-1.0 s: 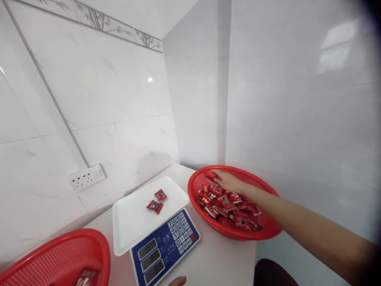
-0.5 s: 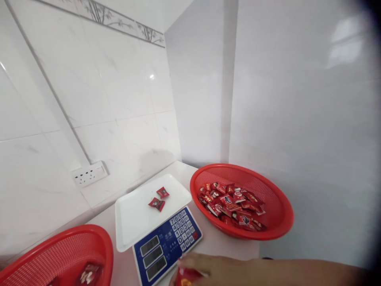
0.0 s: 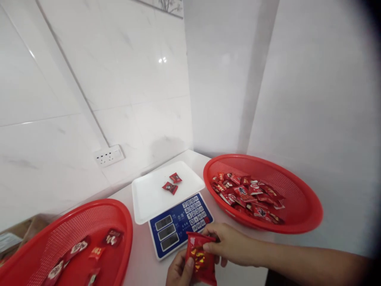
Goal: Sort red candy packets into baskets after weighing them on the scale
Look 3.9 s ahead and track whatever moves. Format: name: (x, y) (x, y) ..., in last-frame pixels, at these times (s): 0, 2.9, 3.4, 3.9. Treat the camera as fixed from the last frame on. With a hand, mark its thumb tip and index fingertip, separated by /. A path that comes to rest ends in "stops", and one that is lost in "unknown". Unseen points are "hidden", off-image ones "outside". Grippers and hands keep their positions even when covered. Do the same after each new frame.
large red packet with gold emblem: (201, 258) (172, 186) stops
small dark red candy packet: hidden (244, 180) (189, 251) (202, 264)
right hand: (206, 248)/(201, 245) (249, 182)/(237, 178) (189, 245)/(180, 239) (205, 253)/(213, 266)

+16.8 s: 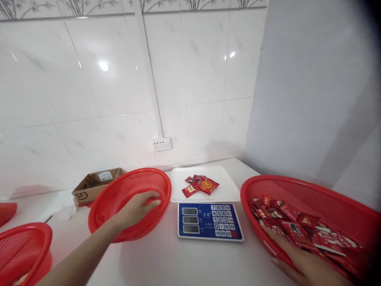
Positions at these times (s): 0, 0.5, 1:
left hand: (158, 201)/(161, 198) (194, 188)/(191, 183) (181, 181)/(185, 176)

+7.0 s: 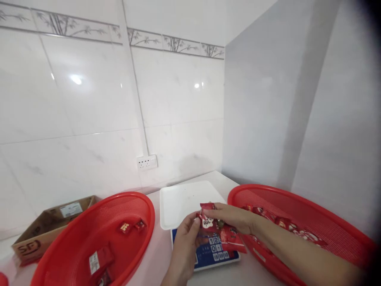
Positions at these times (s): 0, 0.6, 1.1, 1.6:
small red and white candy packet: (206, 220) (172, 211) (169, 210) (187, 215)
large bright red candy packet: (232, 238) (205, 215) (209, 211) hidden
small red packet with pale print: hidden (199, 194) (198, 203) (193, 202)
left hand: (198, 216)/(199, 212) (166, 209)/(166, 213) (165, 209)/(164, 210) (185, 217)/(185, 211)
right hand: (203, 210)/(203, 218) (191, 196)/(193, 196) (198, 195)/(200, 187) (196, 215)/(189, 213)

